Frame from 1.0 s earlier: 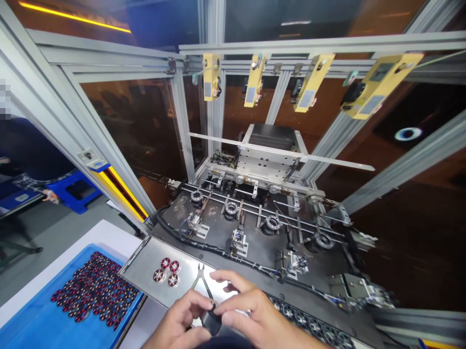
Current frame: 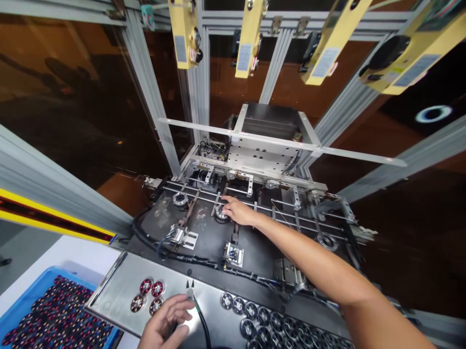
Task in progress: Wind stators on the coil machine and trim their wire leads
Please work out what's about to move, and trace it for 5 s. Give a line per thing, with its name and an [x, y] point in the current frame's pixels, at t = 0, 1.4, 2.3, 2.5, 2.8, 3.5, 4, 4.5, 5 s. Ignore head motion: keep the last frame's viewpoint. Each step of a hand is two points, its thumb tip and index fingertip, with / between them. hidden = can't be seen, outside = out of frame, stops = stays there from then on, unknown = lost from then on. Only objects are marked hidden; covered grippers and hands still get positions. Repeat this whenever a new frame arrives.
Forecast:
dark metal stator core: hidden hidden outside outside outside outside [322, 319] [296, 237] [272, 228]
dark metal stator core: hidden hidden hidden hidden hidden hidden outside outside [234, 343]
left hand: [185, 321]/[186, 298] outside/[208, 342] outside outside outside outside outside unknown
right hand: [220, 213]/[217, 207] [226, 228]/[219, 218] outside outside outside outside [338, 336]/[323, 340] [293, 241]/[292, 245] [270, 231]/[266, 224]

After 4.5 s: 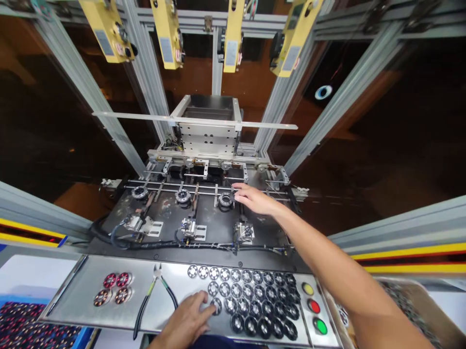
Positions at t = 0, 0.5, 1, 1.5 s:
dark metal stator core: [235, 197] [224, 199] stops
dark metal stator core: [206, 301] [199, 299] [168, 286] [167, 284]
right hand: [232, 200]/[233, 205] [223, 201]/[220, 196] stops

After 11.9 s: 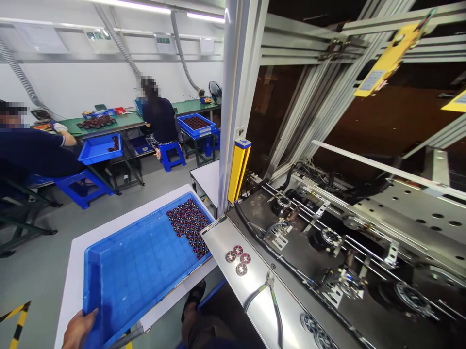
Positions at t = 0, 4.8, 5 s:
blue plastic tray of wound stators: [146, 264] [185, 218] [185, 218]
left hand: [90, 286]/[88, 288] [238, 255]/[230, 241] [230, 248]/[227, 238]

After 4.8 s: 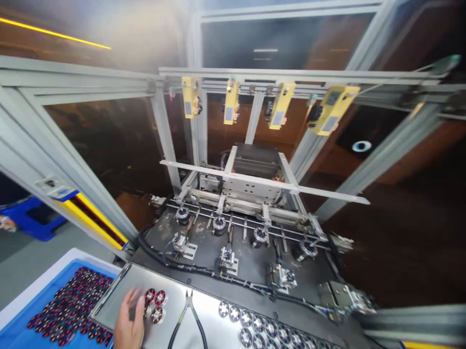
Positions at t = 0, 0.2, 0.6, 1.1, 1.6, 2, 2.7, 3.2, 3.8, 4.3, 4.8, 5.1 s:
left hand: [140, 299]/[134, 287] [122, 302]/[123, 289] [121, 287]/[126, 274] [176, 224]/[179, 212] [182, 225]/[185, 213] [183, 227]/[185, 215] [207, 239]/[210, 226] [215, 239]/[221, 225] [215, 241]/[221, 227] [240, 241]/[240, 229] [254, 254]/[264, 238] [253, 257]/[263, 239]

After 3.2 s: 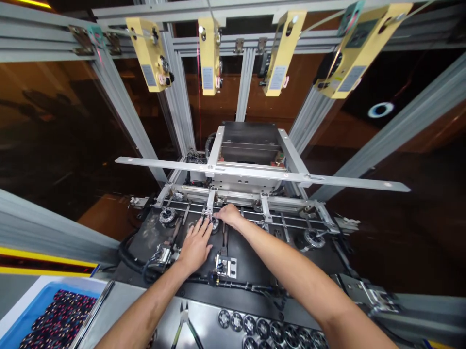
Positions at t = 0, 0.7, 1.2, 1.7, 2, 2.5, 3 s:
left hand: [208, 244]/[213, 225] [209, 245]/[214, 228] [236, 248]/[236, 231] [254, 256]/[264, 235] [253, 260]/[264, 236] [280, 260]/[282, 245] [317, 269]/[327, 253]
right hand: [215, 213]/[218, 213] [267, 231]/[271, 236] [267, 232]/[268, 231] [263, 217]/[265, 214] [263, 225]/[265, 225] [315, 246]/[315, 244] [322, 243]/[323, 240]

